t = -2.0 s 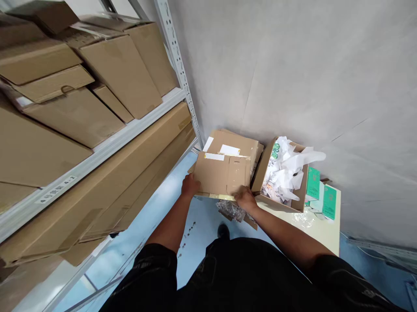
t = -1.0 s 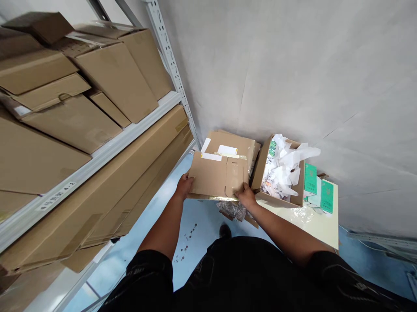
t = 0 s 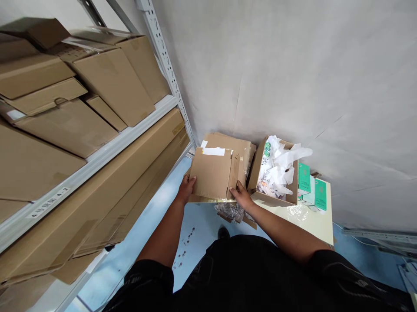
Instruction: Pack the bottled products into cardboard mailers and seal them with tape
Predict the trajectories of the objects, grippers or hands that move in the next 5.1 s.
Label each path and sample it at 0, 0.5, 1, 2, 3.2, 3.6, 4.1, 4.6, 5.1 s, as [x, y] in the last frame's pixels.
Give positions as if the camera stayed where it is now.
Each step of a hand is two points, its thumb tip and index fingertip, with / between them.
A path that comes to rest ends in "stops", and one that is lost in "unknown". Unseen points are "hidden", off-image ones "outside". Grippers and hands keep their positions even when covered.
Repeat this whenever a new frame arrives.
brown cardboard mailer box: [214, 174] [215, 175] [232, 176] outside outside outside outside outside outside
left hand: [195, 176]/[195, 176] [195, 176]/[197, 175] [202, 174]/[212, 174] outside outside outside outside outside outside
right hand: [230, 187]/[234, 181] [231, 191]/[237, 180] [259, 203]/[263, 186] outside outside outside outside outside outside

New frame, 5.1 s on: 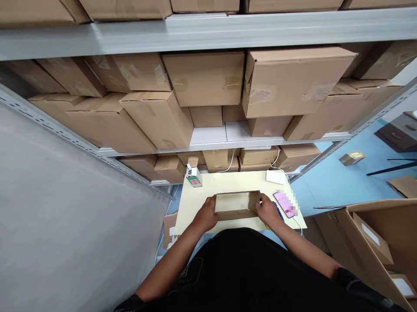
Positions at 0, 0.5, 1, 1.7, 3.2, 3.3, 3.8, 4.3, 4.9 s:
brown cardboard mailer box: [236, 205] [233, 205] [232, 201] [232, 201] [233, 200] [234, 198] [237, 194] [236, 194] [226, 201]
blue and orange tape dispenser: [277, 211] [277, 211] [277, 211] [277, 211] [277, 211] [277, 211] [273, 217] [270, 216] [242, 196]
left hand: [217, 214]/[219, 197] [220, 211]/[220, 200] [223, 213]/[219, 199] [220, 205]/[219, 198] [219, 204]/[218, 205] [219, 203]/[221, 204] [219, 202]/[226, 197] stops
right hand: [258, 203]/[257, 200] [252, 207]/[251, 194] [249, 207]/[247, 201] [250, 206]/[247, 200] [250, 207]/[249, 206] [249, 207]/[248, 207] [278, 213]/[280, 209] [276, 214]/[275, 213] [243, 200]/[243, 188]

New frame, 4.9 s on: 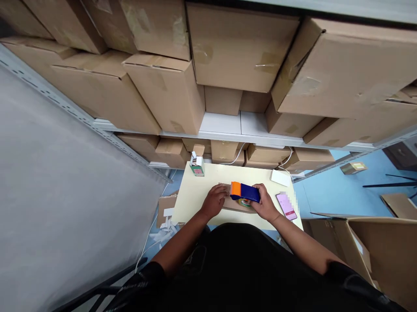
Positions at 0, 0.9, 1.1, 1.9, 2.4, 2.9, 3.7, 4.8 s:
brown cardboard mailer box: [235, 202] [229, 205] [232, 204] [232, 204] [232, 204] [232, 204] [239, 198] [245, 189]
blue and orange tape dispenser: [245, 193] [238, 194] [236, 195] [236, 195] [243, 197] [243, 197] [238, 192] [283, 193]
left hand: [223, 197]/[230, 194] [221, 194]/[227, 193] [222, 191]/[226, 192] [213, 189]/[215, 192] [217, 193]/[218, 197] [223, 199]/[224, 185] [224, 210]/[227, 182] [222, 208]/[223, 181]
right hand: [249, 200]/[251, 188] [245, 200]/[245, 188] [244, 201]/[241, 187] [241, 203]/[240, 185] [249, 206]/[247, 189] [248, 206]/[247, 188] [243, 202]/[239, 187] [289, 202]/[280, 189]

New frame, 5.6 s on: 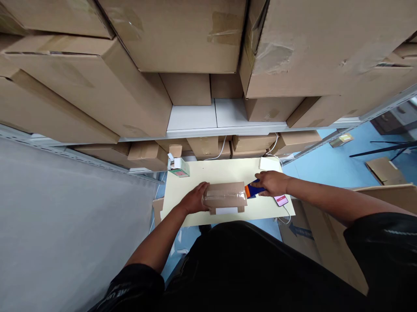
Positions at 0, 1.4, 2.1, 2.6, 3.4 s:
blue and orange tape dispenser: [255, 188] [256, 202] [252, 194] stops
left hand: [210, 212]/[211, 185] [214, 215]/[211, 187] [210, 203]/[202, 186] [200, 195]/[206, 198] [201, 202]/[201, 194]
right hand: [260, 196]/[251, 188] [261, 202]/[261, 199] [252, 189]/[248, 193] [244, 186]/[245, 194] [245, 194]/[244, 188]

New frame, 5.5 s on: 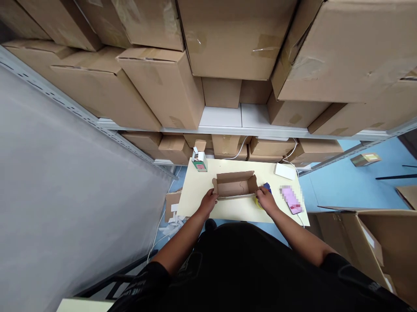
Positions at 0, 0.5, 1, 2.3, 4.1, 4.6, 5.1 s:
brown cardboard mailer box: [235, 185] [233, 192] [207, 243] outside outside outside [213, 240]
piece of white packing paper: hidden hidden hidden hidden outside outside [207, 246]
left hand: [218, 194]/[217, 189] [220, 207]/[216, 203] [195, 302]/[192, 286] outside outside outside [188, 282]/[183, 260]

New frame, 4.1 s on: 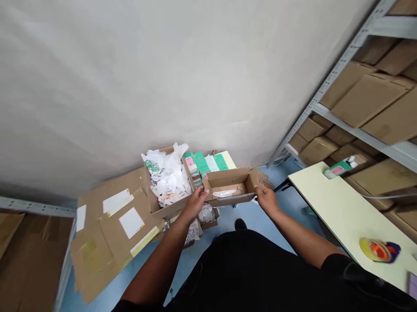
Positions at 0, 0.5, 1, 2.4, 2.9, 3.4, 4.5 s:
brown cardboard mailer box: [230, 186] [270, 189] [328, 196] [343, 203] stops
green and white product carton: [340, 168] [340, 168] [340, 168] [337, 161] [332, 163] [333, 167] [367, 185]
piece of white packing paper: [225, 193] [260, 193] [312, 196] [331, 200] stops
left hand: [209, 189]/[208, 186] [256, 186]/[255, 179] [322, 185]/[319, 178] [353, 167]/[342, 155] [341, 166]/[338, 161] [338, 165]/[338, 159] [374, 181]/[375, 174]
right hand: [255, 186]/[254, 190] [301, 198]/[295, 202] [373, 213]/[359, 215] unknown

